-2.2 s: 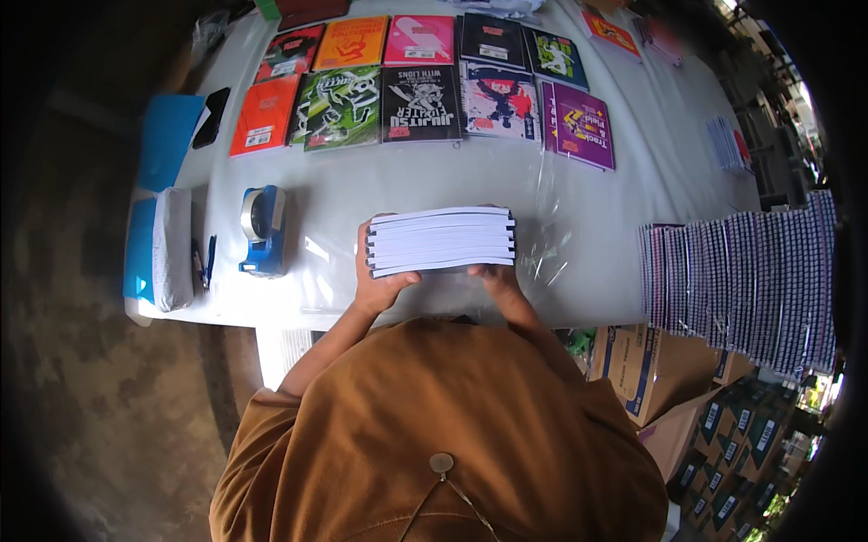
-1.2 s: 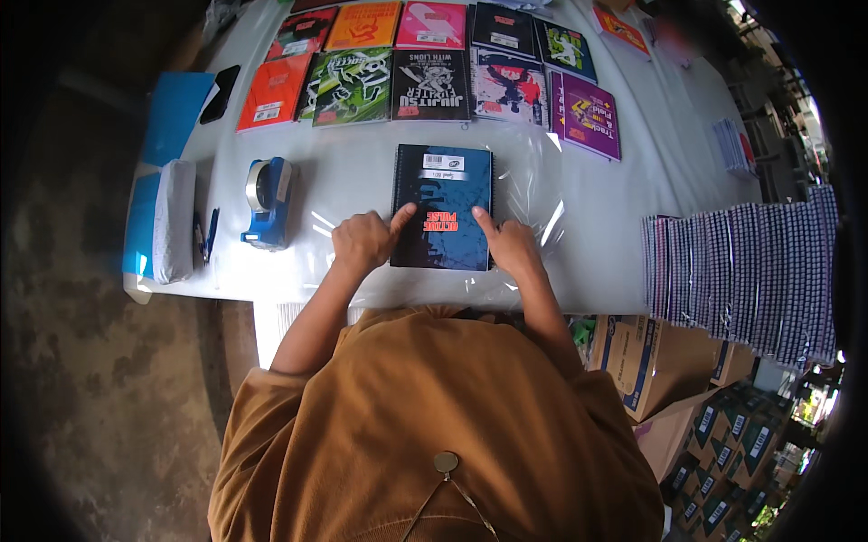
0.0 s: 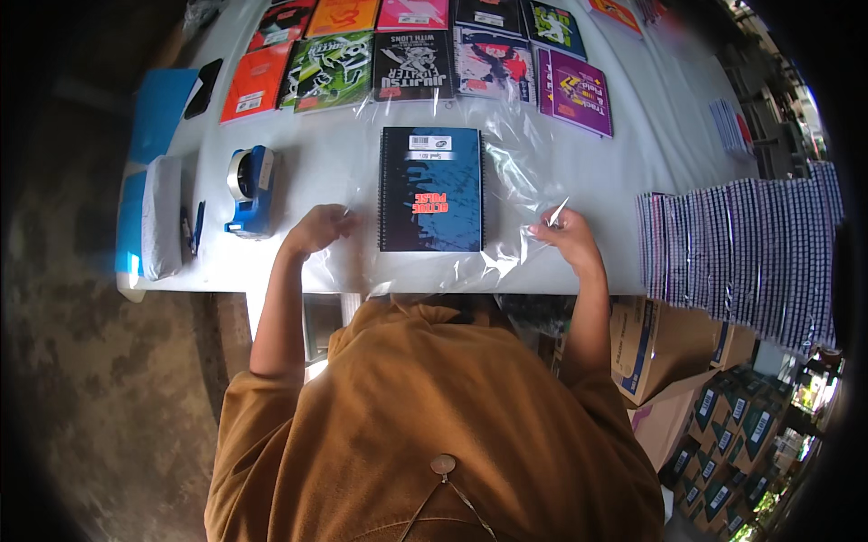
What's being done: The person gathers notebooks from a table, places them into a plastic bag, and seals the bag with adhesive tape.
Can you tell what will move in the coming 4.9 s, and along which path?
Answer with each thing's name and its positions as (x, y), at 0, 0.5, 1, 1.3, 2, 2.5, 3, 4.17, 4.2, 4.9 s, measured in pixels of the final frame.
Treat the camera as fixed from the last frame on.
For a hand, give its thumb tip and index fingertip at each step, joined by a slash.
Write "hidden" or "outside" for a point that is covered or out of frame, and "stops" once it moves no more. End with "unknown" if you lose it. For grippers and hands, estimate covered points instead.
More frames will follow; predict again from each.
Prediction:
clear plastic wrapping sheet: (437, 198) (438, 201) (435, 196) (424, 191) (454, 179) (429, 182) (421, 179) (408, 198) (409, 197) (400, 202)
left hand: (360, 222)/(350, 226) (327, 236)/(317, 236) (343, 221)/(343, 211) (356, 196)/(351, 199) (394, 199)/(380, 207) (437, 212)/(431, 201) (403, 113)/(401, 99) (429, 278)/(421, 302) (426, 289)/(418, 312) (213, 252)/(226, 247)
right hand: (534, 222)/(540, 225) (544, 241)/(559, 246) (521, 211)/(524, 202) (509, 214)/(512, 208) (512, 195)/(519, 199) (445, 192)/(439, 206) (411, 207)/(425, 212) (424, 209)/(418, 219) (427, 209)/(419, 218) (421, 208)/(420, 152)

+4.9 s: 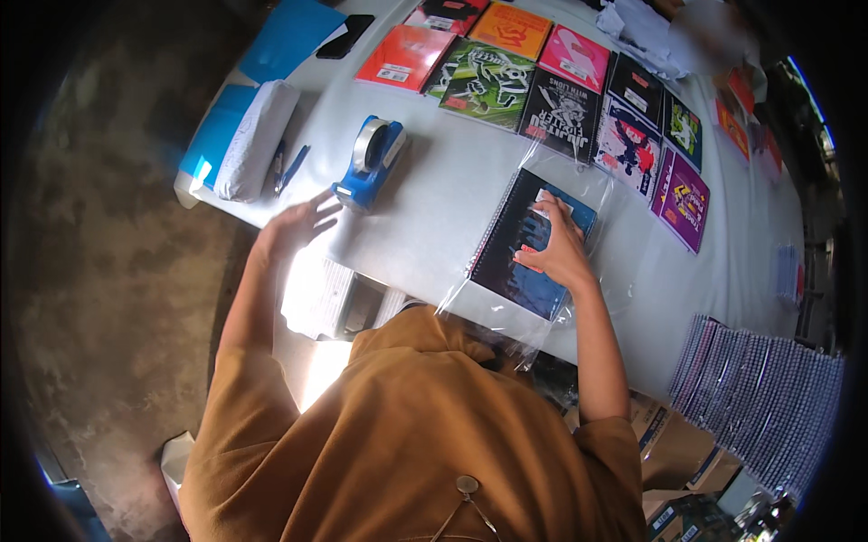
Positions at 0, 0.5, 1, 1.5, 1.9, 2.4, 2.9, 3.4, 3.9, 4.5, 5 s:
blue tape dispenser: (370, 163) (380, 150) (386, 133) (386, 133) (386, 133) (386, 133) (378, 136) (360, 162) (369, 168) stops
left hand: (305, 206)/(320, 207) (325, 140)/(323, 142) (312, 119)/(309, 127) (333, 107)/(326, 118) (541, 213)/(515, 212) (536, 220)/(523, 181) (353, 165)/(341, 125) (349, 171)/(346, 186) (351, 141)/(360, 147) (507, 224)/(513, 142) (505, 186)/(489, 181)
right hand: (522, 253)/(542, 201) (512, 254)/(535, 198) (517, 257)/(539, 201) (520, 259)/(541, 203) (516, 255)/(553, 186) (509, 255)/(549, 182) (513, 256)/(549, 180) (520, 256)/(553, 183) (517, 256)/(555, 185) (535, 303)/(580, 230) (585, 264)/(591, 256)

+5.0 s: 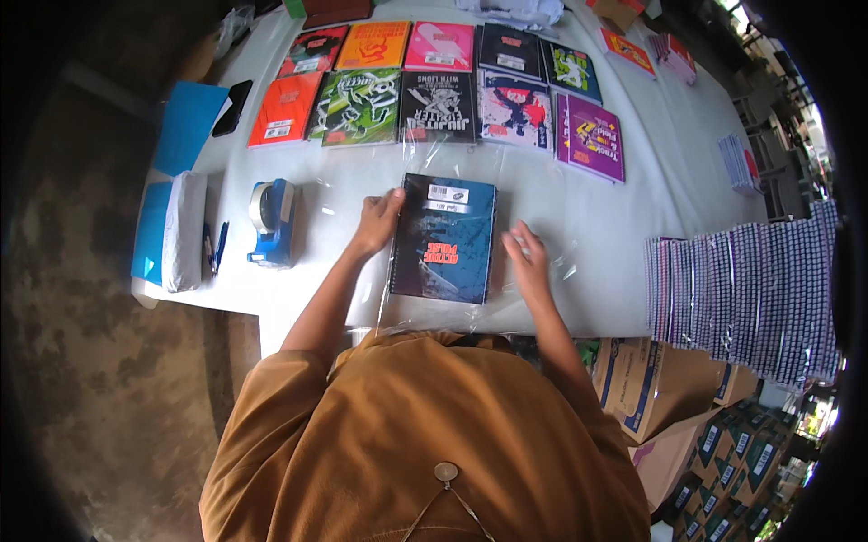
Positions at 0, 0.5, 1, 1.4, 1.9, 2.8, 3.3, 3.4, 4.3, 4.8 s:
stack of spiral notebooks: (443, 238) (428, 196) (426, 188) (426, 191) (426, 198) (428, 193) (435, 187) (390, 190) (398, 192) (398, 186)
clear plastic wrapping sheet: (449, 240) (437, 212) (442, 200) (437, 199) (431, 211) (429, 211) (445, 205) (400, 209) (404, 205) (403, 198)
left hand: (403, 195)/(395, 196) (384, 188)/(366, 160) (452, 222)/(435, 174) (335, 32)/(375, 35) (391, 262)/(396, 267) (303, 215)/(332, 227) (470, 265)/(469, 284) (449, 274)/(464, 273) (346, 205)/(312, 152) (243, 160)/(253, 123)
right hand: (505, 238)/(512, 228) (454, 210)/(490, 167) (432, 209)/(450, 168) (440, 213)/(426, 187) (448, 220)/(443, 222) (445, 214)/(446, 222) (401, 194)/(401, 147) (414, 188)/(425, 131) (375, 250)/(366, 209) (379, 268)/(359, 239)

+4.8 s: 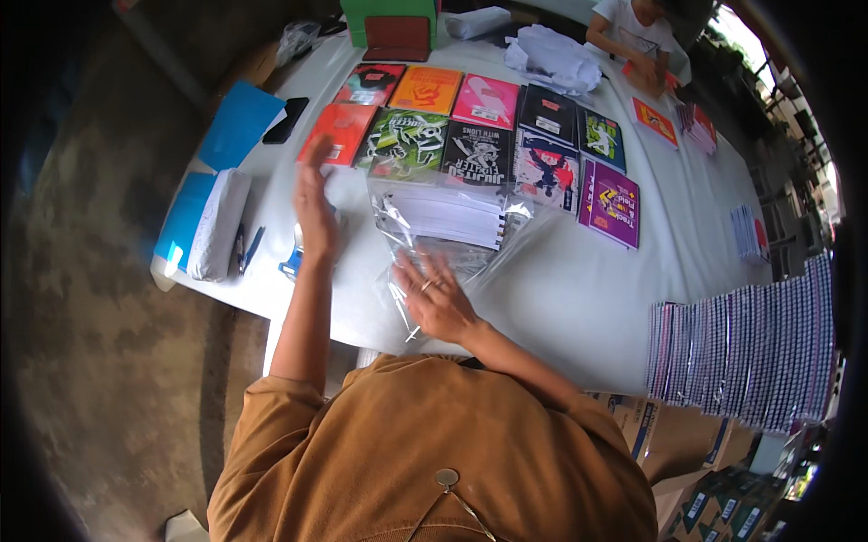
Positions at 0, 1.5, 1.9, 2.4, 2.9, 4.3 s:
stack of spiral notebooks: (439, 225) (439, 228) (453, 227) (453, 232) (426, 273) hidden
clear plastic wrapping sheet: (442, 237) (446, 241) (444, 246) (447, 256) (439, 272) hidden
left hand: (311, 168)/(322, 136) (415, 272)/(424, 275) (290, 256)/(296, 264) (370, 221)/(390, 240) (370, 260)/(402, 277) unknown
right hand: (408, 297)/(396, 267) (457, 245)/(450, 240) (461, 243)/(456, 248) (461, 245)/(457, 249) (447, 295)/(438, 269) (497, 305)/(518, 280)

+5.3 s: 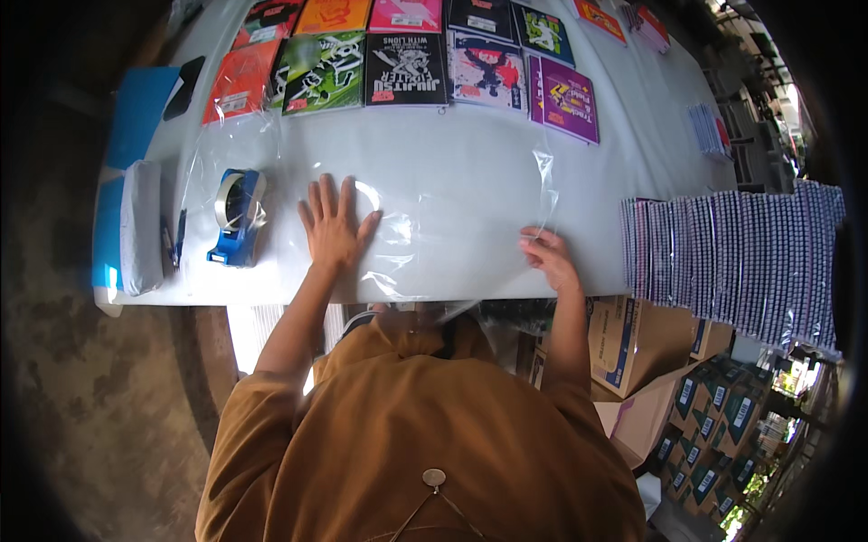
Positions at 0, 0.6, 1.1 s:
right hand: (525, 238)/(523, 233) (523, 271)/(521, 272) (534, 266)/(542, 274)

